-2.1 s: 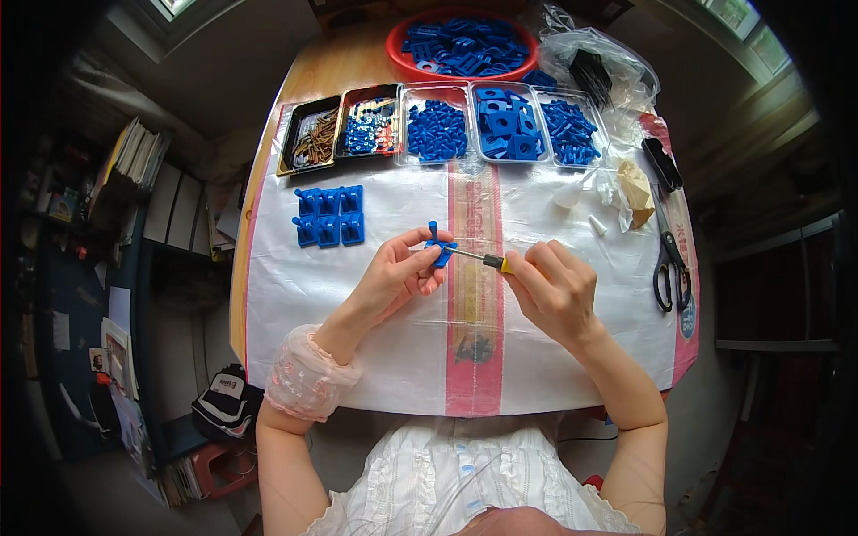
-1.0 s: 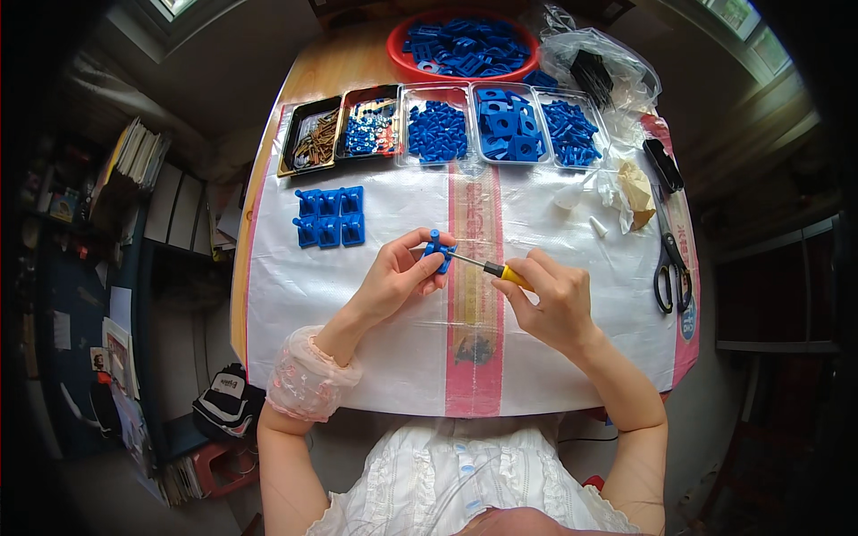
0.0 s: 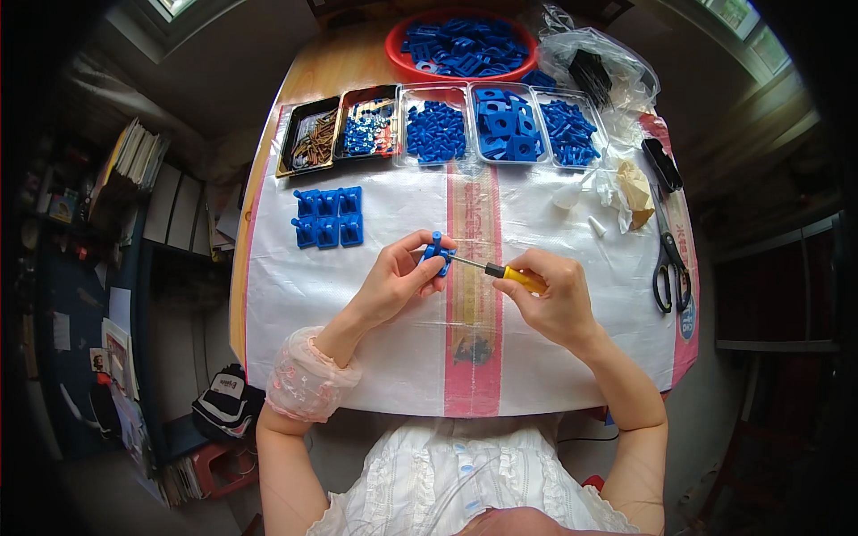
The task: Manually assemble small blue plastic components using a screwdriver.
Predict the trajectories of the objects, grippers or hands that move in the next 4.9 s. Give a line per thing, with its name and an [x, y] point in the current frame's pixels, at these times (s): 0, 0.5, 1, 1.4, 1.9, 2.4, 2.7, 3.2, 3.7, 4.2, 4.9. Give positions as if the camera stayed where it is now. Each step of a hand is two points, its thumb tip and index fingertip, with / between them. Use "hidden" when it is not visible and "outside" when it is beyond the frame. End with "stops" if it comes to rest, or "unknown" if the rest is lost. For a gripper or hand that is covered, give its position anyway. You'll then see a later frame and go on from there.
yellow and black screwdriver: [501, 272] [502, 270] [502, 270] [501, 270] [499, 264] [494, 299] [423, 386] [466, 320] [499, 263] [496, 266] [490, 274]
blue plastic assembly with lever: [438, 255] [438, 255] [438, 254] [437, 254] [437, 247] [427, 235] [449, 249] [455, 260] [439, 247] stops
left hand: [444, 262]/[454, 249] [445, 260]/[455, 248] [444, 260]/[456, 245] [440, 255]/[453, 243] [441, 250]/[450, 236] [438, 245]/[437, 218] [464, 268]/[457, 232] [451, 256]/[464, 246] [424, 234]/[450, 233] stops
right hand: [498, 281]/[512, 276] [501, 278]/[515, 275] [501, 279]/[514, 274] [501, 279]/[515, 275] [499, 275]/[515, 270] [483, 312]/[506, 296] [443, 380]/[454, 374] [466, 331]/[480, 315] [504, 273]/[513, 261] [503, 274]/[513, 265] [509, 279]/[512, 277]

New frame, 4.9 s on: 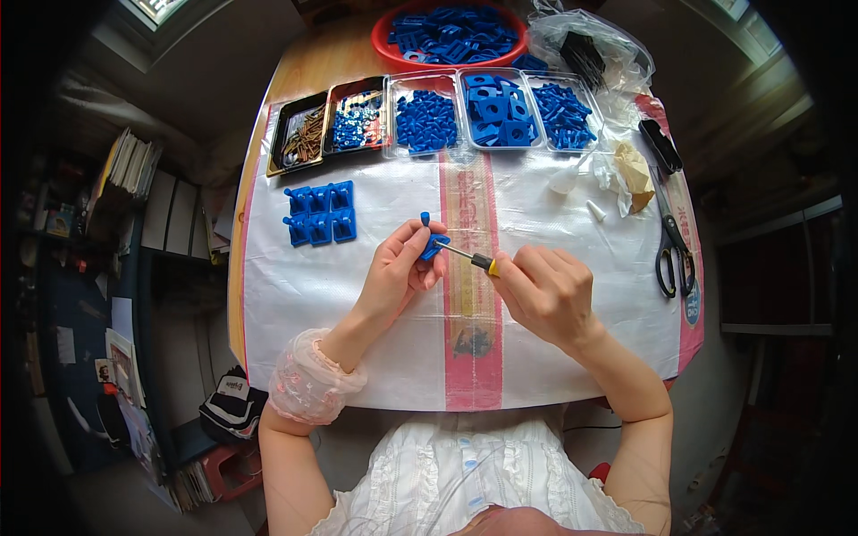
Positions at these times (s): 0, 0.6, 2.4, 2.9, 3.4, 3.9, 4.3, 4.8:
blue plastic assembly with lever: [432, 244] [432, 237] [457, 253] [460, 256] [460, 266] [463, 283] stops
left hand: [420, 226]/[444, 229] [428, 235]/[446, 220] [463, 271]/[463, 238] [462, 273]/[464, 231] [468, 286]/[470, 248] [469, 292]/[477, 270] stops
right hand: [506, 268]/[509, 267] [482, 281]/[503, 287] [481, 275]/[484, 262] [480, 274]/[484, 264] [481, 277]/[481, 261] [478, 284]/[480, 269] stops

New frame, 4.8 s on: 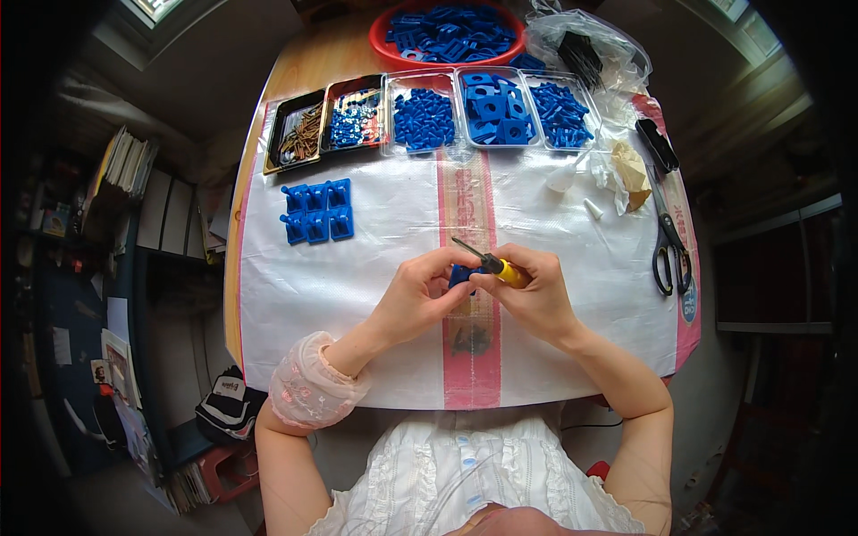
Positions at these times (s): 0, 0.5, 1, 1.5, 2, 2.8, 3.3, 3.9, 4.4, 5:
yellow and black screwdriver: [496, 265] [508, 251] [520, 237] [522, 234] [519, 236] [517, 234] [515, 240] [511, 247] [512, 247] [513, 233]
blue plastic assembly with lever: [463, 277] [465, 275] [459, 266] [460, 255] [460, 260] [460, 261] [461, 265] [460, 271] [461, 269] [455, 249]
left hand: [468, 288]/[473, 267] [475, 292]/[475, 252] [439, 247]/[467, 264] [460, 268]/[465, 243] [451, 259]/[464, 252] [468, 282]/[459, 246] [470, 283]/[467, 248] [473, 289]/[475, 255] [472, 291]/[475, 254] [437, 243]/[459, 235]
right hand: [478, 281]/[479, 266] [484, 262]/[481, 256] [493, 249]/[484, 252] [492, 255]/[484, 242] [490, 257]/[482, 246] [491, 257]/[483, 242] [489, 263]/[479, 246] [480, 271]/[476, 256] [482, 269]/[476, 254] [494, 252]/[492, 235]

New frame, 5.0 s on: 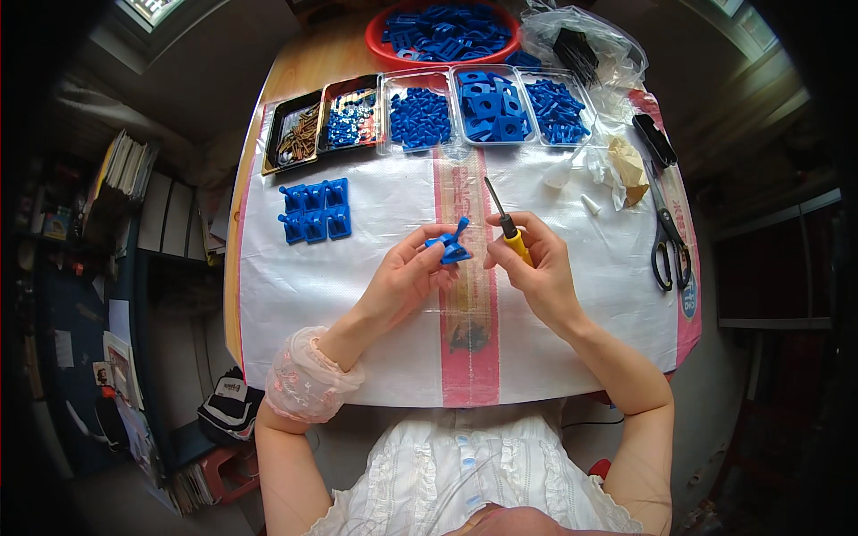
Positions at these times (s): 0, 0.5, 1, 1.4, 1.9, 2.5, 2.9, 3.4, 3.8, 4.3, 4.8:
yellow and black screwdriver: [509, 229] [487, 245] [485, 243] [486, 245] [484, 248] [487, 253] stops
blue plastic assembly with lever: [452, 245] [420, 222] [426, 224] [426, 234] [424, 239] stops
left hand: [433, 239]/[456, 232] [396, 217]/[423, 211] [411, 221]/[433, 216] [421, 235]/[441, 224] [422, 235]/[444, 230] [427, 240]/[449, 231] stops
right hand: [491, 248]/[488, 231] [489, 257]/[495, 242] [504, 255]/[498, 243] [510, 255]/[497, 239] [502, 256]/[493, 245] [498, 262]/[496, 254] [498, 259]/[496, 249] [494, 263]/[494, 249] stops

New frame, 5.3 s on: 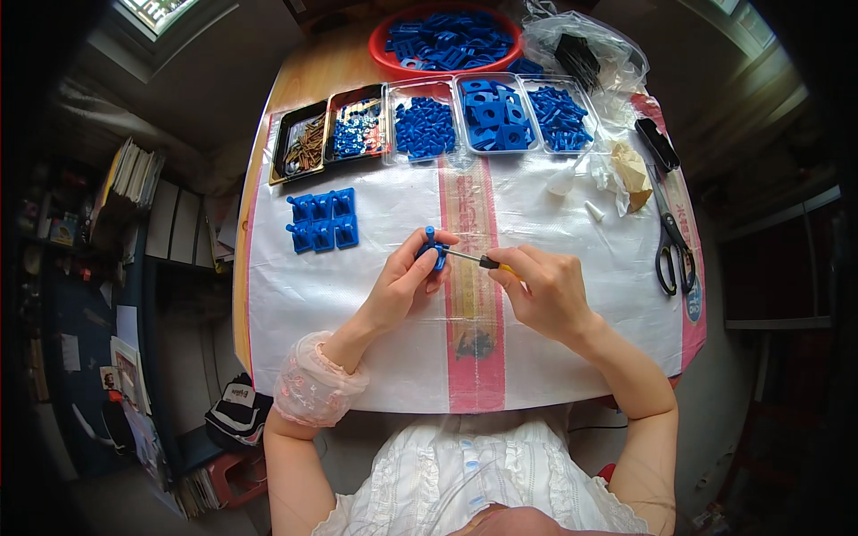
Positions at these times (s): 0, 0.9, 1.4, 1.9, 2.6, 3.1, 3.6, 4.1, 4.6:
right hand: [496, 273]/[495, 260] [494, 269]/[485, 268] [498, 268]/[511, 247] [500, 257]/[511, 243] [499, 260]/[500, 239] [499, 261]/[495, 240] [499, 263]/[494, 243] [501, 261]/[497, 239] [498, 258]/[498, 237]

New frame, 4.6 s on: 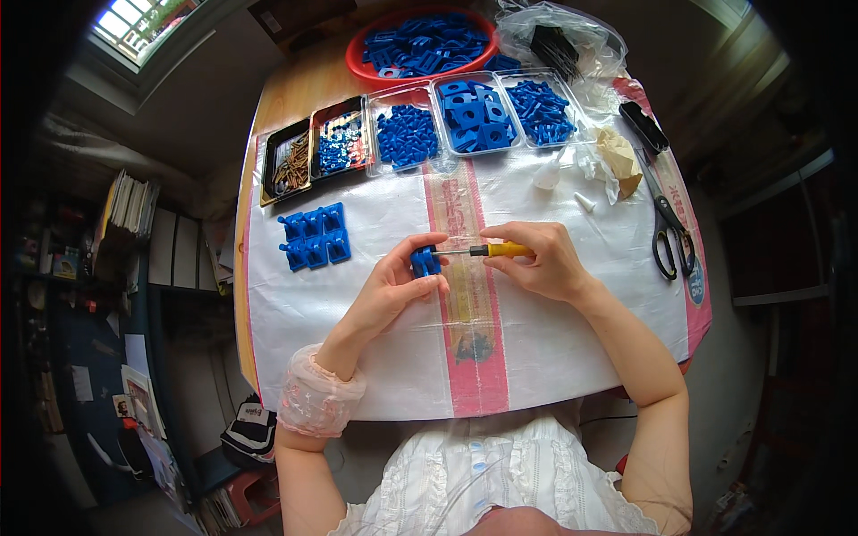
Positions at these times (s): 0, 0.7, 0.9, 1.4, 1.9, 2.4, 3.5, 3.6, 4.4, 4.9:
left hand: [440, 277]/[443, 237] [420, 251]/[434, 247] [421, 252]/[436, 251] [421, 251]/[431, 253] [417, 249]/[428, 249] stops
right hand: [490, 259]/[488, 238] [491, 261]/[491, 244] [491, 267]/[489, 249] [489, 264]/[487, 246] [492, 260]/[501, 247] stops

